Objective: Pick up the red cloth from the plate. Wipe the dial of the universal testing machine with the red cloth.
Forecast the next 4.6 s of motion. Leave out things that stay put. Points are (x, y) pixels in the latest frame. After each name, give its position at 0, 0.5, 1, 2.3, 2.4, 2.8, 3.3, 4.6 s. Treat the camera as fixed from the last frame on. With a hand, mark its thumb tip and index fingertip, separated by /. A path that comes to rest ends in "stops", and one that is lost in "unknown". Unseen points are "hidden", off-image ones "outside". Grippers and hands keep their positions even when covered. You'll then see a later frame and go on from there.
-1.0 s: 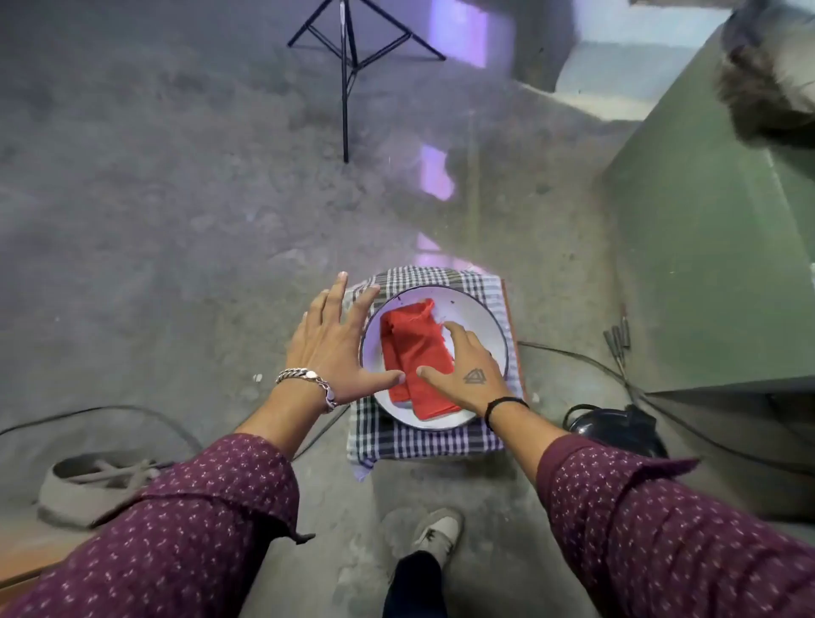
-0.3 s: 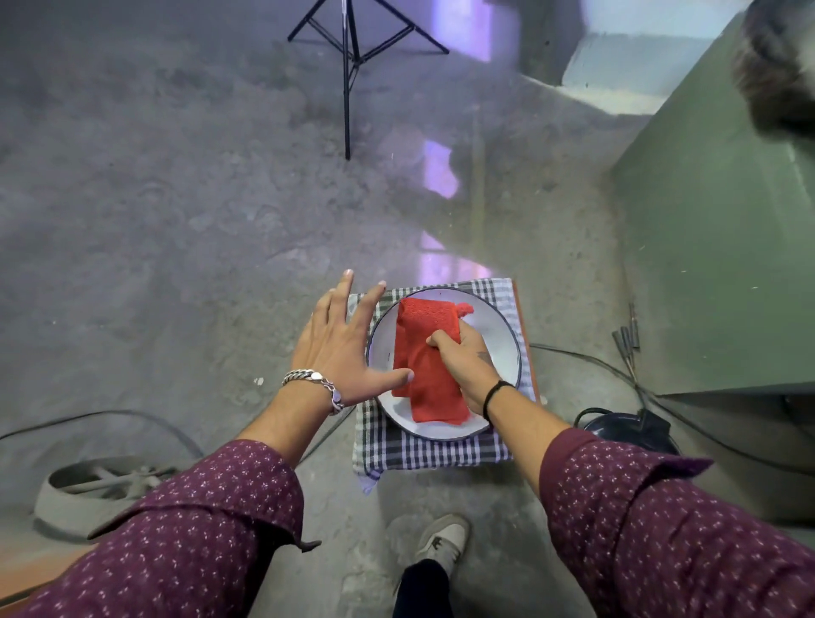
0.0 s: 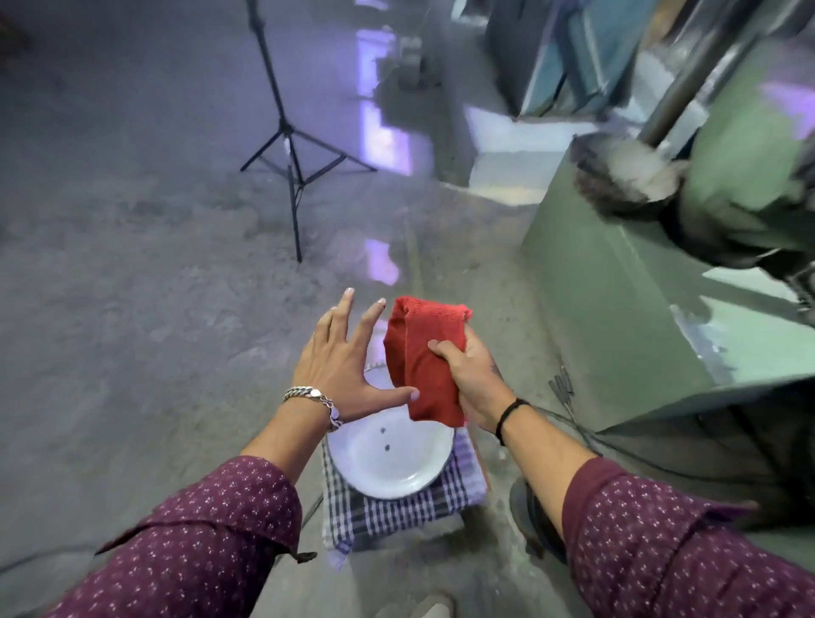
red cloth: (427, 358) outside hidden hidden hidden hidden hidden hidden
left hand: (425, 394)/(385, 292) outside unknown
right hand: (427, 345)/(428, 328) outside unknown

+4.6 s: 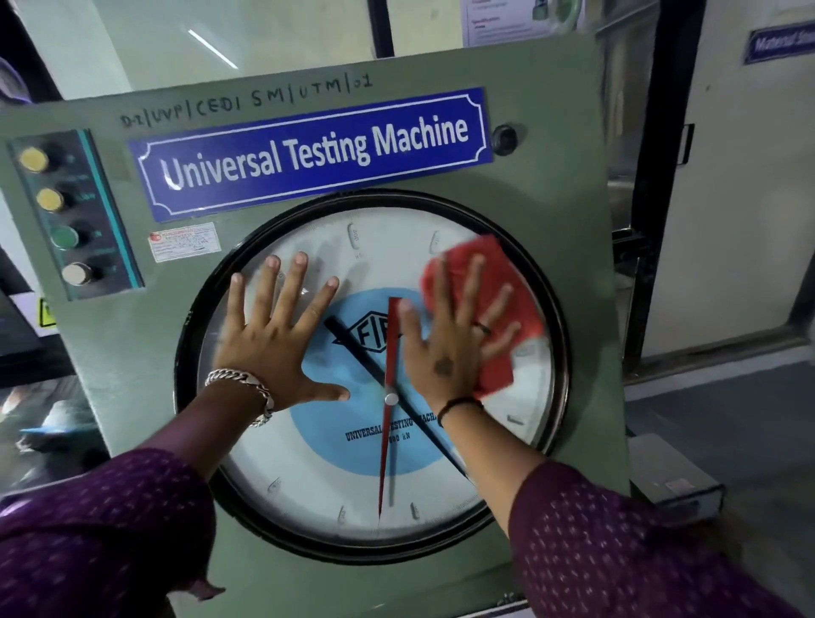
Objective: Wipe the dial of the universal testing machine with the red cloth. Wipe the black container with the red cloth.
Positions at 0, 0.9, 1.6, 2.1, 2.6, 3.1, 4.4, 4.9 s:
red cloth: (484, 306) (399, 260) (454, 293) (490, 311) (469, 273) (410, 306) outside outside
left hand: (348, 394)/(327, 277) (371, 397)/(278, 318) (371, 400)/(276, 321) (373, 401)/(280, 321) (368, 402)/(270, 317) (342, 425)/(262, 319) unknown
right hand: (406, 301)/(442, 263) (335, 327)/(332, 266) (392, 341)/(404, 276) (407, 318)/(447, 269) (393, 302)/(423, 241) (442, 334)/(391, 312) outside outside

